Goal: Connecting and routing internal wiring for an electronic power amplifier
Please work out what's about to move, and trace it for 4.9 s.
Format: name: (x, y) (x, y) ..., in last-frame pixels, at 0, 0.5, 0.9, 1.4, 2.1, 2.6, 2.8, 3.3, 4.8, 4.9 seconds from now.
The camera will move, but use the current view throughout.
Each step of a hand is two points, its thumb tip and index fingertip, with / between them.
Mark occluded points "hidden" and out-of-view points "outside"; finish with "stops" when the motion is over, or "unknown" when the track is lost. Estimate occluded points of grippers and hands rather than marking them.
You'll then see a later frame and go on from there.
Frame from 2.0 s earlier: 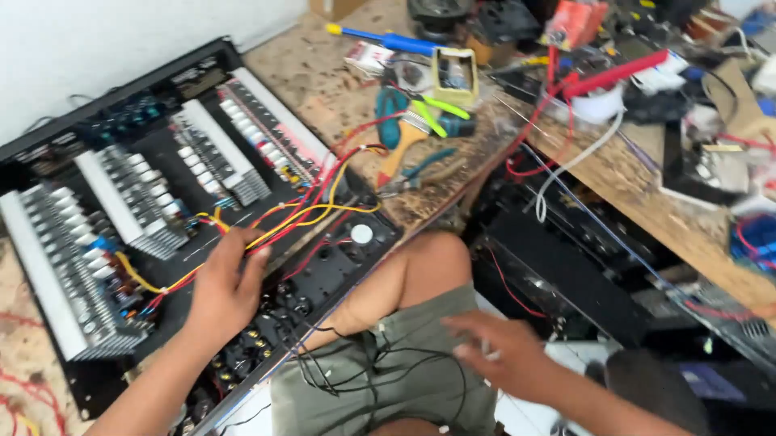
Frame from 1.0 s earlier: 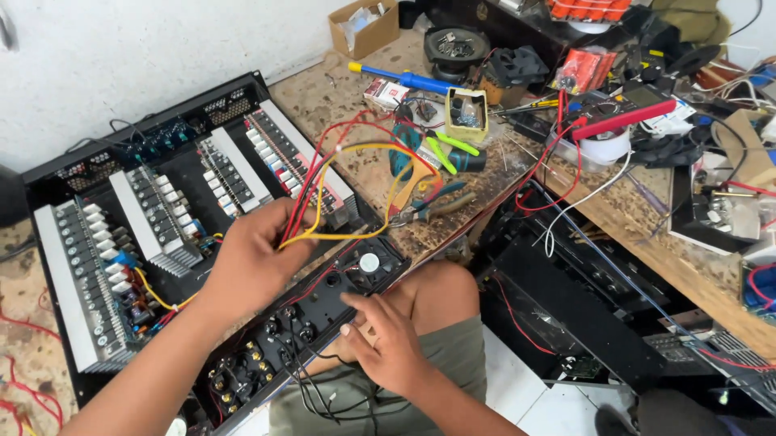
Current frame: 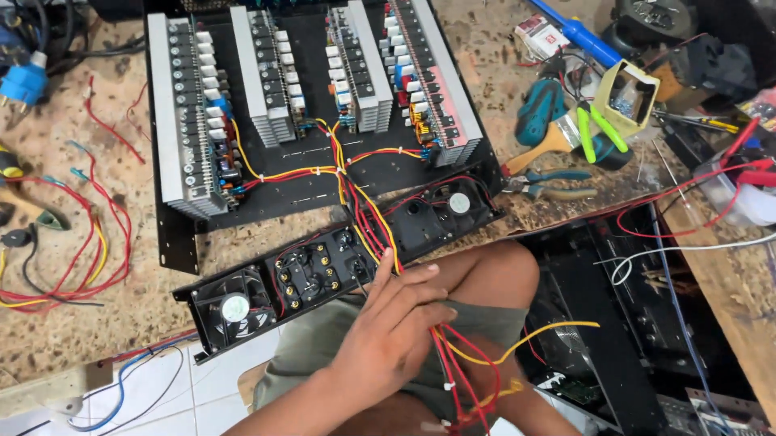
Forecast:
zip-tied red, yellow and black wire bundle: (436, 339) (445, 305) (472, 300) (454, 329) (431, 329) (441, 296) (462, 292) (443, 304) (445, 337) (442, 343)
loose bunch of two red wires and one yellow wire: (449, 333) (425, 288) (443, 288) (425, 289) (410, 272) (397, 271) (403, 268) (404, 272) (407, 280) (409, 281)
left hand: (426, 318)/(451, 314) (434, 313)/(458, 308) (429, 336)/(436, 319) (429, 302)/(440, 288) (396, 305)/(420, 291) (369, 310)/(398, 289) (375, 310)/(402, 294) (404, 299)/(415, 304) (379, 315)/(399, 298) (387, 320)/(404, 306)
right hand: (439, 369)/(447, 365) (475, 395)/(528, 311) (491, 333)/(488, 314) (476, 369)/(468, 355) (464, 277)/(468, 261) (453, 310)/(452, 293) (478, 288)/(465, 280) (455, 296)/(445, 290) (464, 366)/(427, 328) (459, 370)/(422, 336)

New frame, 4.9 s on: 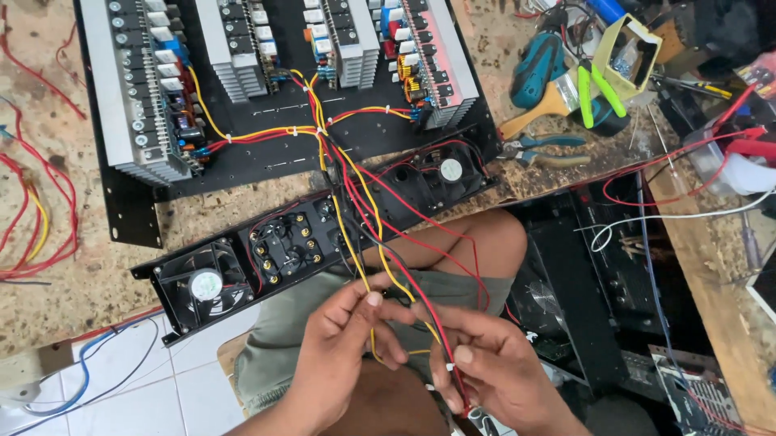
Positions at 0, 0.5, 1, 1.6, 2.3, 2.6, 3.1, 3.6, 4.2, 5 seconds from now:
zip-tied red, yellow and black wire bundle: (434, 321) (393, 307) (392, 324) (398, 320) (508, 194) (466, 242) (538, 137) (461, 58) (502, 175) (502, 175)
loose bunch of two red wires and one yellow wire: (398, 254) (401, 243) (407, 243) (392, 241) (442, 241) (442, 241) (442, 241) (442, 241) (473, 223) (431, 293)
left hand: (375, 297)/(393, 281) (398, 310)/(408, 284) (388, 311)/(411, 291) (370, 314)/(394, 291) (367, 304)/(358, 259) (376, 221)/(390, 147) (390, 108)/(394, 102) (414, 75)/(409, 81) (425, 158)/(433, 93) (387, 269)/(406, 265)
right hand: (454, 349)/(412, 312) (405, 361)/(399, 320) (441, 281)/(462, 245) (407, 362)/(405, 356) (624, 293)/(546, 219) (576, 341)/(495, 271) (650, 277)/(605, 212) (597, 204)/(596, 205) (495, 255)/(487, 256) (510, 354)/(489, 335)

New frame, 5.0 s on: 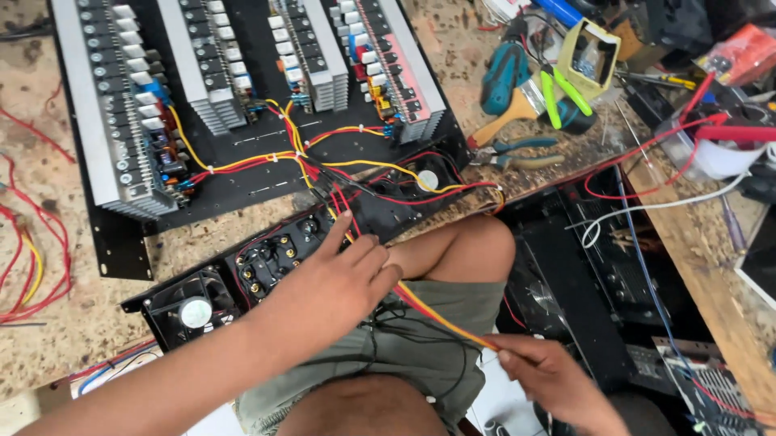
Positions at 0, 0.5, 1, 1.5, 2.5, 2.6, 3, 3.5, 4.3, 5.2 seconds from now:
zip-tied red, yellow and black wire bundle: (455, 189) (455, 189) (480, 165) (425, 19) (484, 155) (486, 149) (471, 151) (433, 191) stops
loose bunch of two red wires and one yellow wire: (410, 299) (391, 303) (384, 299) (369, 300) (354, 300) (355, 302) (377, 294) (395, 298) (394, 307) (360, 107)
left hand: (365, 279)/(383, 273) (352, 301)/(378, 279) (359, 297)/(378, 279) (358, 299)/(373, 284) (354, 297)/(365, 284) (353, 297)/(367, 287) (352, 286)/(375, 282) (376, 293)/(383, 284) (363, 290)/(380, 281) (335, 345)/(346, 347)
right hand: (500, 355)/(479, 338) (453, 310)/(443, 305) (552, 182)/(556, 177) outside (616, 165)/(629, 153) (610, 149)/(620, 142) (535, 158)/(535, 148) (455, 271)/(421, 269) (499, 387)/(478, 391) (410, 193)/(404, 181)

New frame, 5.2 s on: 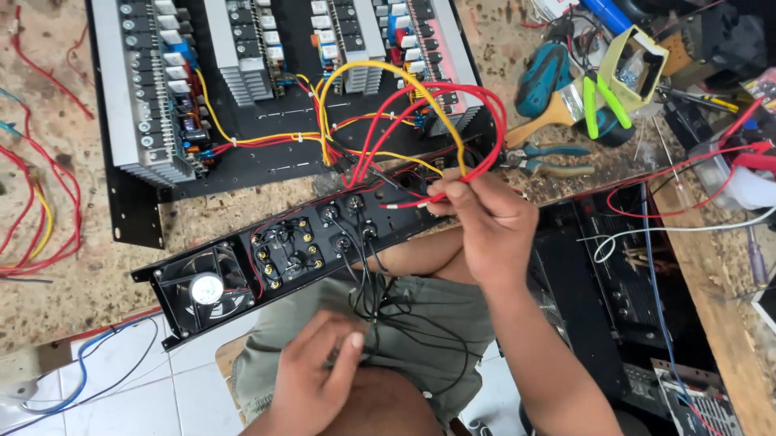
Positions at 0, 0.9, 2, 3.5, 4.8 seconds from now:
black rear panel with two fans: (330, 241) (330, 241) (324, 237) (330, 311) (329, 321)
loose bunch of two red wires and one yellow wire: (418, 91) (355, 144) (372, 252) (374, 263) (384, 260)
left hand: (355, 336)/(363, 338) (330, 291)/(352, 286) (321, 278)/(324, 270) (330, 344)/(332, 330) (320, 358)/(326, 344)
right hand: (451, 188)/(443, 174) (393, 183)/(393, 166) (415, 205)/(411, 194) (420, 248)/(400, 251) (433, 279)/(424, 286)

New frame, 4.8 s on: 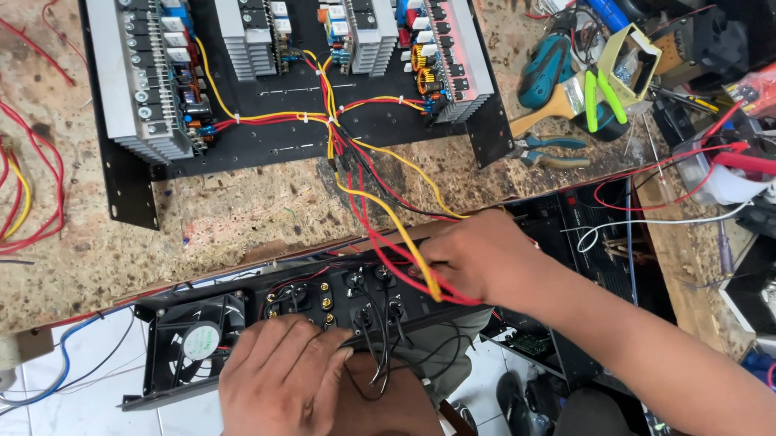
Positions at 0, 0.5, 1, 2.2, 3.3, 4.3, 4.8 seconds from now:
black rear panel with two fans: (349, 309) (349, 304) (358, 305) (359, 295) (340, 268) (344, 255) (344, 249)
zip-tied red, yellow and black wire bundle: (463, 217) (463, 217) (463, 217) (463, 217) (511, 167) (501, 114) (489, 147)
loose bunch of two red wires and one yellow wire: (394, 248) (404, 245) (412, 238) (376, 254) (391, 191) stops
left hand: (345, 346)/(347, 332) (342, 335)/(343, 322) (344, 338)/(342, 328) (325, 324)/(318, 318) (322, 292)/(318, 287) (351, 285)/(343, 276) (362, 287)/(351, 264)
right hand: (441, 267)/(431, 274) (550, 411)/(517, 407) (428, 287)/(421, 290) (460, 311)/(461, 317) (627, 210)/(602, 224) (514, 229)/(509, 221) (439, 218)/(436, 217)

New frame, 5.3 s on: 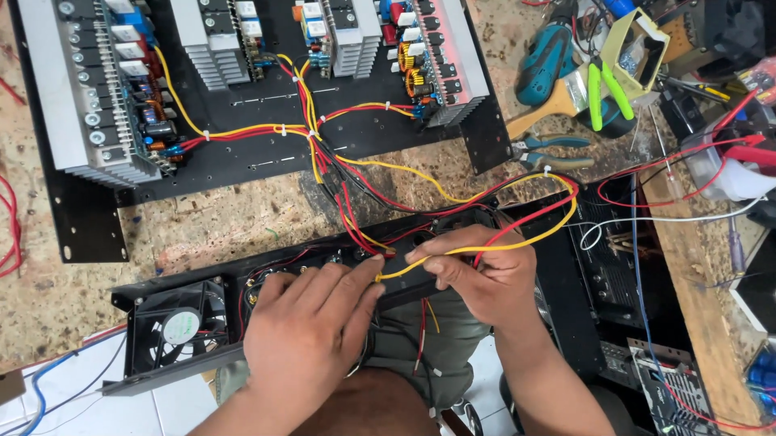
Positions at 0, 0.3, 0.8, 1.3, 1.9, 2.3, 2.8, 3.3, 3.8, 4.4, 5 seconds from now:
zip-tied red, yellow and black wire bundle: (509, 183) (517, 207) (514, 223) (520, 245) (524, 262) (521, 266) (520, 270) (522, 267) (532, 261) (531, 252) (531, 249)
left hand: (380, 284)/(379, 260) (374, 282)/(367, 266) (374, 291)/(371, 272) (368, 292)/(359, 266) (357, 282)/(360, 271) (370, 289)/(373, 269) (358, 283)/(372, 258) (353, 282)/(365, 272) (360, 285)/(368, 283) (364, 292)/(362, 292) (369, 290)/(358, 297)
right hand: (427, 260)/(427, 249) (395, 286)/(394, 265) (393, 285)/(390, 277) (390, 286)/(384, 278) (362, 329)/(371, 284) (372, 283)/(371, 279) (373, 279)/(375, 274) (381, 265)/(376, 273) (413, 255)/(397, 249) (380, 284)/(373, 291) (382, 277)/(372, 274)

